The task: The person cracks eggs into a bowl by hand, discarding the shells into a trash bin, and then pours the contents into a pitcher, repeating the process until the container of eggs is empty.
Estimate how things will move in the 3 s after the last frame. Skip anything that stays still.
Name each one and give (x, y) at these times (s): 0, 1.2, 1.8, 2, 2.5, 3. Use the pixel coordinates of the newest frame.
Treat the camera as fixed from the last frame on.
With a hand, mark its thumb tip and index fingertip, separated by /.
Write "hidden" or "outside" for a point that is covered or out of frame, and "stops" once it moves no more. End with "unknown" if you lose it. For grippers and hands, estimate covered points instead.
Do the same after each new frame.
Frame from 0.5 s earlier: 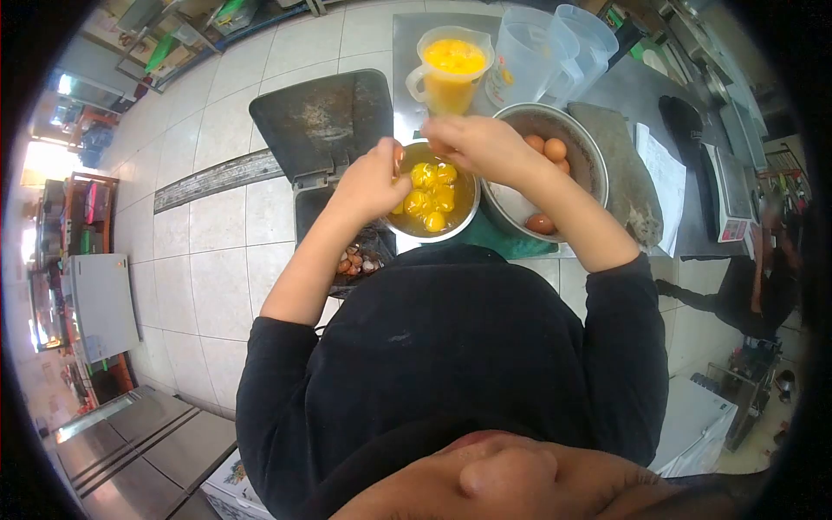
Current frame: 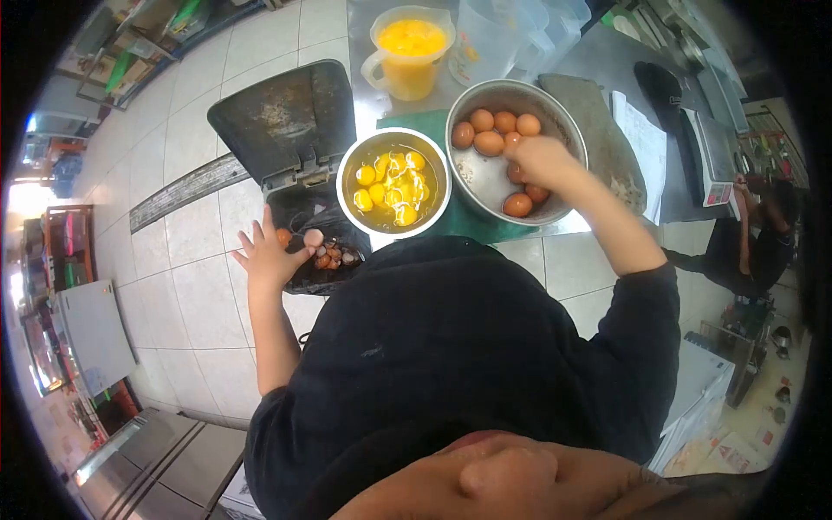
brown egg: (517, 172) (394, 138) (400, 151) (385, 164) (303, 192) hidden
left hand: (305, 243)/(267, 206) (397, 151)/(391, 130) (382, 164)/(377, 139) (372, 178)/(366, 148) (317, 200)/(319, 169) (296, 296)/(283, 289)
right hand: (519, 164)/(516, 154) (396, 139)/(389, 128) (407, 160)/(388, 147) (412, 164)/(389, 157) (328, 213)/(298, 181) (428, 208)/(438, 205)

